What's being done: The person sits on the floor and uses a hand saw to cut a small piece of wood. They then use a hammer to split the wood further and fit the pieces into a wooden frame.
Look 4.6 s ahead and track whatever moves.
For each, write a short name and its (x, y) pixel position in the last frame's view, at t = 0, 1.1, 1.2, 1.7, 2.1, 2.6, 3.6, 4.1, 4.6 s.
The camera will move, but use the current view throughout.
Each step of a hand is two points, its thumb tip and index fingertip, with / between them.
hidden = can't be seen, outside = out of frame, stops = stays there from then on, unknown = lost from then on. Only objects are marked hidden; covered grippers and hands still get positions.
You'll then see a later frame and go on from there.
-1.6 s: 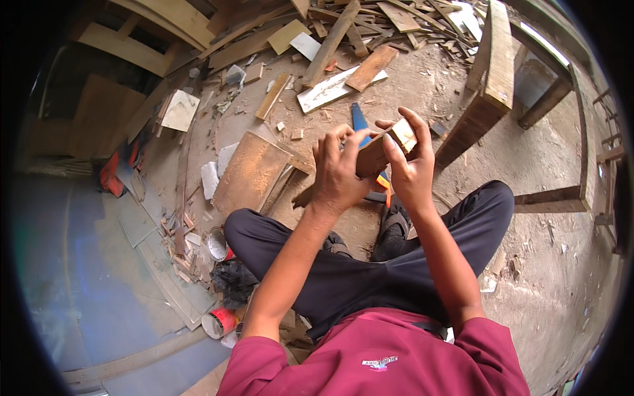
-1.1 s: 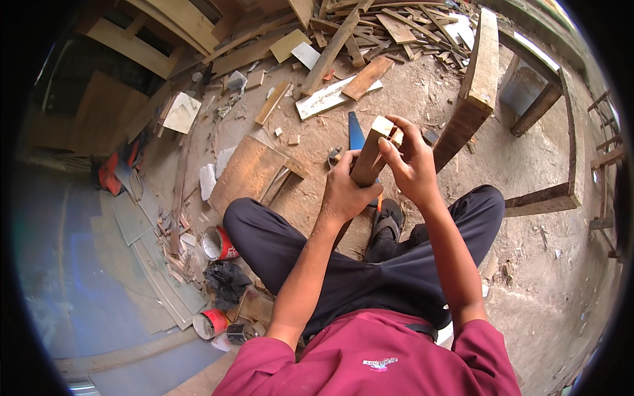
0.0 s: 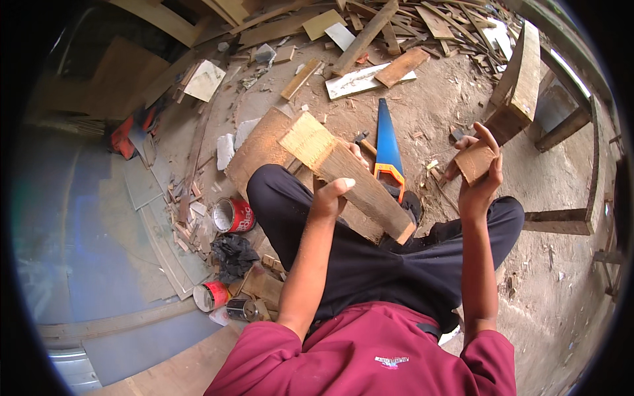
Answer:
notched wooden beam: (349, 178) (354, 168) (356, 169) (368, 164) (376, 164) (383, 152) (379, 174) (335, 144) (318, 157)
small wooden offcut: (474, 161) (449, 167) hidden hidden hidden hidden hidden hidden (484, 135)
left hand: (352, 183)/(349, 143) (383, 180)/(363, 152) (383, 183)/(367, 151) (350, 128)/(364, 115) (356, 131)/(369, 117) (391, 140)/(375, 107) (403, 148)/(375, 119) (356, 144)/(328, 128) (329, 158)/(317, 150)
right hand: (501, 157)/(473, 126) (448, 160)/(459, 148) (440, 166)/(456, 150) (380, 218)/(382, 198) (386, 219)/(387, 200) (383, 211)/(399, 180) (392, 211)/(382, 193) (391, 173)/(392, 170) (378, 163)/(382, 151)

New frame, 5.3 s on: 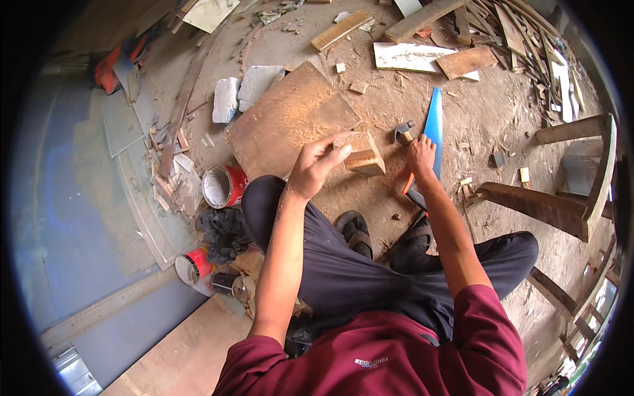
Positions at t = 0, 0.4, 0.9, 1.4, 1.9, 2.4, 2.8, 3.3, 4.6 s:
notched wooden beam: (363, 154) (363, 140) (368, 139) (371, 140) (370, 143) (369, 144) (368, 143) (365, 139) (322, 93)
claw hammer: (409, 140) (415, 127) (464, 172) (427, 170) (428, 172) (441, 200) (429, 206) (406, 176) (447, 192)
left hand: (346, 147)/(353, 136) (343, 120)/(352, 114) (344, 107)/(352, 96) (344, 107)/(353, 97) (342, 109)/(350, 99) (342, 110)/(347, 99) (342, 111)/(353, 103) (335, 106)/(347, 99) (340, 57)/(325, 33)
right hand: (411, 148)/(417, 144) (412, 129)/(421, 126) (431, 138)/(441, 128) (395, 143)/(399, 135) (394, 142)/(398, 142) (395, 152)/(399, 147) (387, 155)/(393, 149) (383, 150)/(387, 145) (429, 167)/(429, 168)

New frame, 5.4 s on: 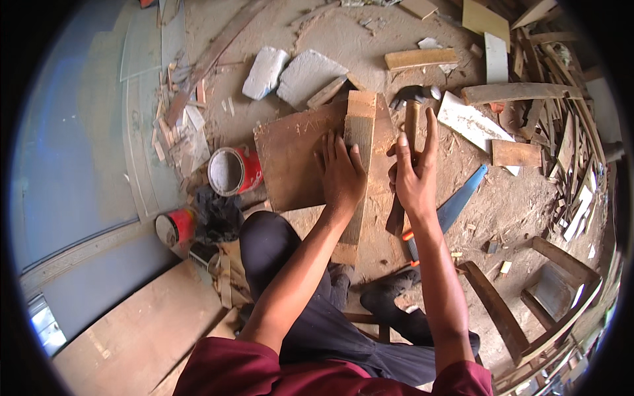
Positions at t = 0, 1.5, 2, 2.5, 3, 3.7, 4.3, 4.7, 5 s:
notched wooden beam: (359, 158) (365, 144) (366, 140) (366, 142) (367, 143) (366, 144) (367, 145) (368, 145) (371, 148)
claw hammer: (410, 139) (389, 83) (408, 90) (386, 138) (400, 117) (388, 140) (406, 86) (414, 62) (402, 134)
left hand: (355, 148)/(336, 135) (364, 157)/(347, 146) (365, 155)/(348, 147) (362, 157)/(349, 149) (362, 156)/(350, 150) (361, 158)/(348, 152) (360, 155)/(349, 150) (361, 157)/(349, 151) (363, 162)/(353, 154)
right hand: (401, 143)/(419, 124) (383, 126)/(394, 134) (386, 141)/(396, 151) (386, 161)/(397, 170) (397, 149)/(405, 162) (394, 164)/(402, 171) (398, 129)/(409, 137) (401, 107)/(413, 115) (400, 168)/(409, 177)

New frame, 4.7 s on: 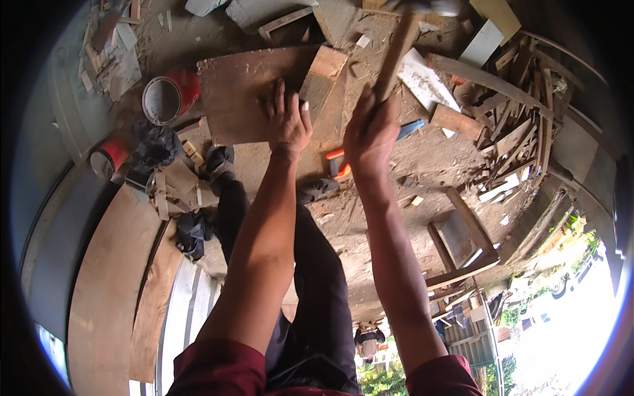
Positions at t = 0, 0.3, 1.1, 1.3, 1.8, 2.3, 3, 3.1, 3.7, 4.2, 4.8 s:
notched wooden beam: (316, 91) (318, 95) (318, 95) (322, 94) (319, 97) (321, 96) (323, 100) (323, 98) (325, 98) (324, 177) outside
claw hammer: (398, 51) (353, 100) (362, 93) (394, 88) (347, 107) (375, 92) (350, 117) (371, 96) (426, 132) (357, 277) outside
left hand: (306, 102)/(296, 92) (308, 107)/(299, 97) (307, 107)/(298, 97) (308, 107)/(300, 99) (309, 104)/(302, 96) (308, 105)/(301, 96) (309, 108)/(301, 99) (309, 107)/(300, 99) (320, 114)/(303, 96) (319, 204)/(317, 163) outside
right hand: (363, 92)/(372, 100) (342, 133)/(348, 141) (344, 124)/(349, 136) (350, 119)/(353, 127) (338, 133)/(340, 144) (353, 116)/(355, 127) (336, 138)/(339, 141) (349, 129)/(350, 136) (392, 153)/(381, 163) (333, 287)/(327, 294) outside

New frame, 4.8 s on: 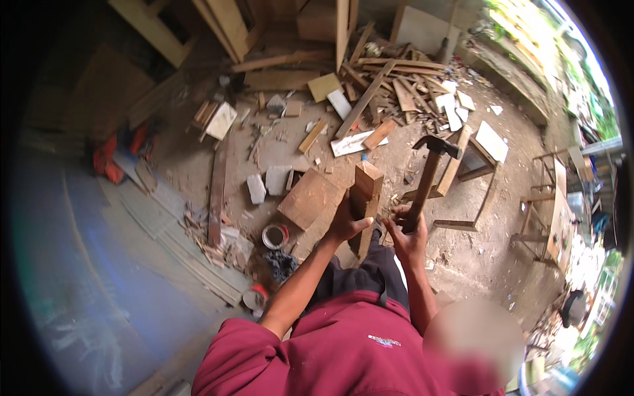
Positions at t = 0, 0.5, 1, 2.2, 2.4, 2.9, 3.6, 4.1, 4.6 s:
notched wooden beam: (366, 203) (356, 202) (334, 173) (266, 238) (272, 236) (292, 228) (329, 212) (356, 199) (441, 180)
claw hammer: (426, 181) (468, 181) (396, 144) (425, 217) (413, 227) (384, 232) (388, 238) (416, 224) (456, 185)
left hand: (369, 219)/(359, 188) (353, 217)/(369, 178) (352, 203)/(339, 164) (235, 220)/(254, 192) (246, 214)/(258, 194) (263, 200)/(283, 193) (337, 202)/(324, 187) (370, 193)/(350, 181) (454, 188)/(442, 182)
right hand: (385, 219)/(400, 213) (408, 208)/(412, 209) (349, 187)/(368, 174) (393, 226)/(381, 220) (393, 215)/(384, 219) (372, 234)/(370, 238) (390, 232)/(384, 231) (411, 215)/(407, 214) (431, 213)/(451, 204)

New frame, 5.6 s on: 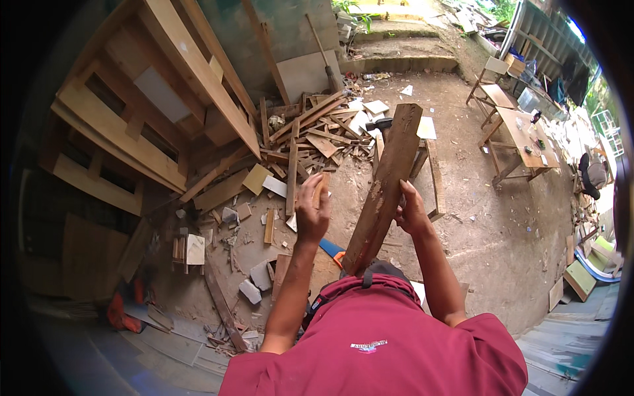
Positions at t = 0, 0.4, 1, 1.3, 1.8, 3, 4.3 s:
notched wooden beam: (384, 190) (384, 184) (378, 205) (381, 223) (366, 213) (338, 240) (388, 218)
claw hammer: (380, 126) (369, 122) hidden hidden hidden (436, 235) (445, 189)
left hand: (328, 189)/(322, 178) (375, 244)/(364, 209) (383, 223)/(382, 195) (330, 234)/(315, 235) (314, 216)/(300, 213) (324, 228)/(320, 230) (383, 189)/(374, 210)
right hand: (402, 181)/(389, 180) (402, 172)/(386, 172) (399, 183)/(382, 184) (388, 199)/(381, 197) (377, 191)/(364, 188) (437, 246)/(449, 252) (439, 197)/(439, 204)

